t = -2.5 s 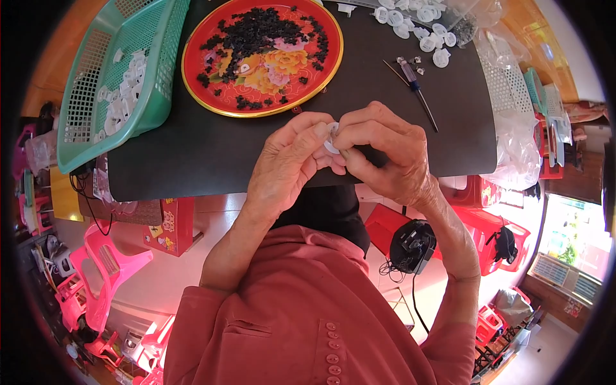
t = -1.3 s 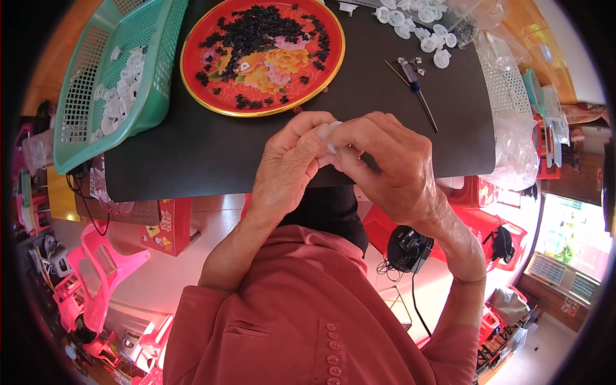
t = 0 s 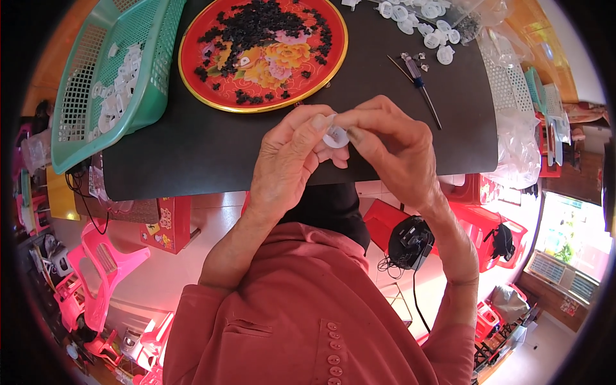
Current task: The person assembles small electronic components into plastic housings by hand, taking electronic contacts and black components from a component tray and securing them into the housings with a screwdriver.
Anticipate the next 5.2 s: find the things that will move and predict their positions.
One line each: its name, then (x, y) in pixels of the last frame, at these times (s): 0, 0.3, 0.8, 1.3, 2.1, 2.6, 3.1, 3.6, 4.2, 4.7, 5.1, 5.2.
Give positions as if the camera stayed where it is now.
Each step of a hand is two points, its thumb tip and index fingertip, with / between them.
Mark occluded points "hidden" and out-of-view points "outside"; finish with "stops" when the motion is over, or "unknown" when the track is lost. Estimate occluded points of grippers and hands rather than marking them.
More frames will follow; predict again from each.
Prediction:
white round plastic housing: (335, 135) (333, 129) (334, 133) (336, 130) (339, 137) (346, 139) stops
left hand: (315, 119)/(336, 114) (308, 116)/(335, 114) (315, 118)/(337, 115) (313, 115)/(338, 112) (320, 119)/(343, 118) (327, 124)/(349, 125) (334, 128)/(355, 132) stops
right hand: (351, 140)/(342, 121) (361, 133)/(351, 120) (352, 142)/(350, 129) (364, 127)/(359, 109) (351, 146)/(344, 116) (353, 79)/(342, 67) (282, 85)/(281, 78) (293, 66)/(290, 61) (285, 77)/(279, 69) (274, 74)/(278, 70) (273, 74)/(274, 70) (276, 71)/(272, 68)

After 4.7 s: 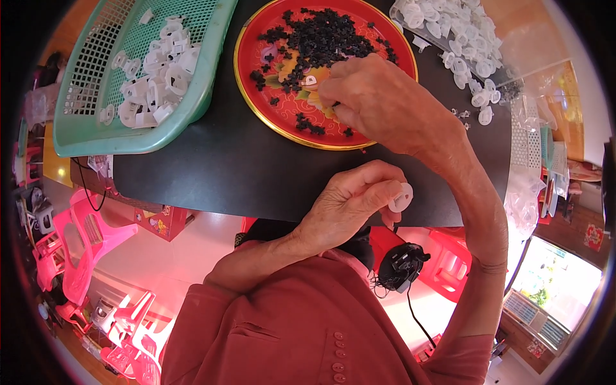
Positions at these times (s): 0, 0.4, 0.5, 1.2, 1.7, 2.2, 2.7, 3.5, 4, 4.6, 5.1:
white round plastic housing: (400, 196) (399, 196) (399, 196) (386, 188) (385, 182) (397, 180) stops
small black component: hidden hidden hidden (388, 137) (410, 165) (400, 176) (407, 172) hidden hidden hidden (399, 172)
left hand: (394, 182)/(403, 189) (394, 184)/(404, 187) (394, 183)/(404, 187) (370, 168)/(390, 169) (371, 162)/(387, 165) (384, 166)/(396, 163) (383, 167)/(399, 162) (386, 170)/(401, 166) (386, 169)/(402, 163) (385, 167)/(402, 162) (382, 163)/(403, 167)
right hand: (337, 104)/(341, 100) (337, 104)/(338, 99) (343, 103)/(337, 97) (399, 133)/(392, 131) (420, 164)/(413, 161) (409, 180)/(405, 178) (418, 173)/(412, 171) (410, 177)/(409, 177) (410, 175)/(409, 175) (408, 176)/(410, 176) (408, 184)/(412, 172)

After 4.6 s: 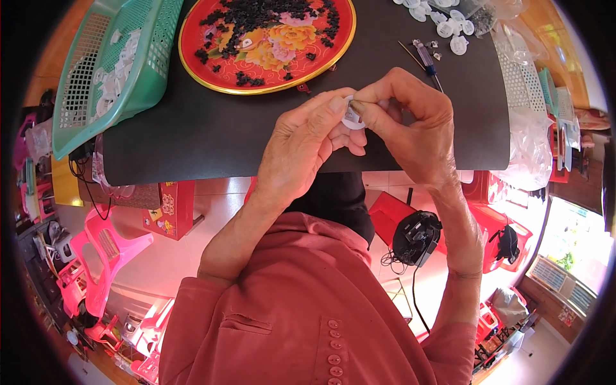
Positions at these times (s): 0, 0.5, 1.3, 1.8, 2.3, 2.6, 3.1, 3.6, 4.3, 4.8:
white round plastic housing: (353, 114) (350, 113) (352, 116) (352, 117) (356, 122) (358, 126) (360, 130) (361, 131) (358, 124) (357, 122)
small black component: hidden (349, 103) (351, 107) (352, 110) (360, 117) (363, 122) (364, 126) (365, 126) (362, 121) (361, 116)
left hand: (332, 101)/(358, 97) (327, 97)/(359, 100) (329, 98)/(359, 102) (328, 97)/(359, 102) (334, 106)/(362, 110) (340, 107)/(366, 111) (345, 114)/(367, 116) (348, 116)/(369, 117) (340, 109)/(365, 113) (343, 111)/(364, 111)
right hand: (365, 108)/(365, 107) (367, 116)/(361, 98) (369, 123)/(360, 102) (359, 135)/(359, 109) (366, 138)/(373, 115) (365, 140)/(377, 123) (370, 146)/(379, 120) (373, 147)/(383, 122) (366, 144)/(375, 124) (372, 147)/(374, 127)

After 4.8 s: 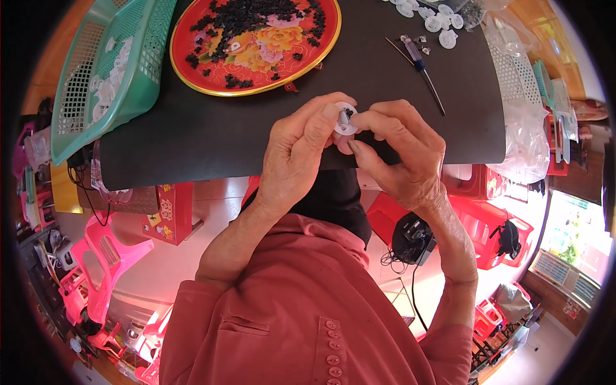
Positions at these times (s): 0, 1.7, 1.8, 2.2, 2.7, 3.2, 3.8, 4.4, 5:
white round plastic housing: (345, 118) (341, 118) (340, 118) (341, 117) (340, 115) (340, 114) (337, 127) (336, 117) (84, 60)
left hand: (329, 108)/(353, 107) (323, 99)/(350, 106) (323, 99)/(348, 107) (320, 106)/(345, 97) (319, 104)/(342, 95) (322, 105)/(346, 97) (326, 108)/(350, 97) (303, 85)/(345, 85) (66, 71)/(79, 37)
right hand: (362, 143)/(361, 122) (353, 132)/(350, 114) (352, 132)/(349, 114) (358, 133)/(357, 110) (354, 131)/(354, 106) (351, 133)/(352, 107) (346, 133)/(345, 115) (372, 106)/(372, 89) (365, 114)/(362, 104)

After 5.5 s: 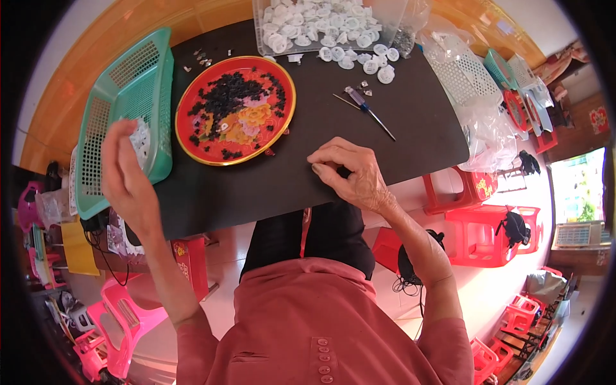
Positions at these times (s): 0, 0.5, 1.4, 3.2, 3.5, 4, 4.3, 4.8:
white round plastic housing: (386, 74) (386, 74) (310, 147) (294, 162) (295, 160) (304, 158) stops
small metal contact: (369, 92) (369, 92) (369, 92) (369, 92) (359, 91) (323, 129) (298, 160) (298, 158)
left hand: (121, 140)/(126, 123) (313, 170)/(319, 157) (294, 154)/(299, 135) (275, 156)/(291, 144) (276, 155)/(291, 144) (283, 153)/(298, 146) stops
right hand: (323, 167)/(317, 160) (397, 73)/(396, 64) (315, 145)/(311, 141) (376, 88)/(374, 84) (370, 93)/(366, 87) (335, 125)/(331, 121) (311, 157)/(307, 154) (312, 158)/(308, 154)

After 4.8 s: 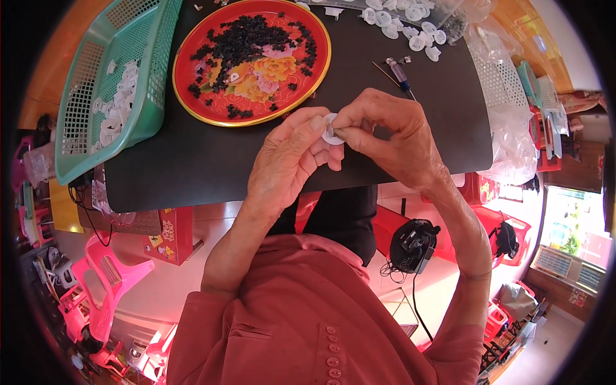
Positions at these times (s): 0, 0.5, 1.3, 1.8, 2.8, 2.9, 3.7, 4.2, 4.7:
small metal contact: (331, 130) (331, 131) (332, 131) (332, 131) (329, 133) (330, 132) (332, 134) (336, 140) (337, 141)
screwdriver with clear and blue handle: (406, 89) (406, 89) (406, 89) (406, 89) (401, 87) (402, 88) (405, 103) (401, 102) (402, 109)
left hand: (309, 118)/(330, 114) (307, 115)/(332, 114) (306, 116)/(330, 115) (309, 115)/(331, 114) (304, 116)/(331, 118) (304, 115)/(331, 117) (304, 110)/(334, 117) (308, 113)/(340, 123) (311, 115)/(342, 125)
right hand: (348, 133)/(345, 128) (352, 133)/(338, 122) (342, 147)/(335, 133) (376, 114)/(371, 99) (410, 101)/(409, 78) (412, 100)/(412, 80) (395, 103)/(374, 86) (384, 108)/(364, 64) (386, 107)/(364, 67)

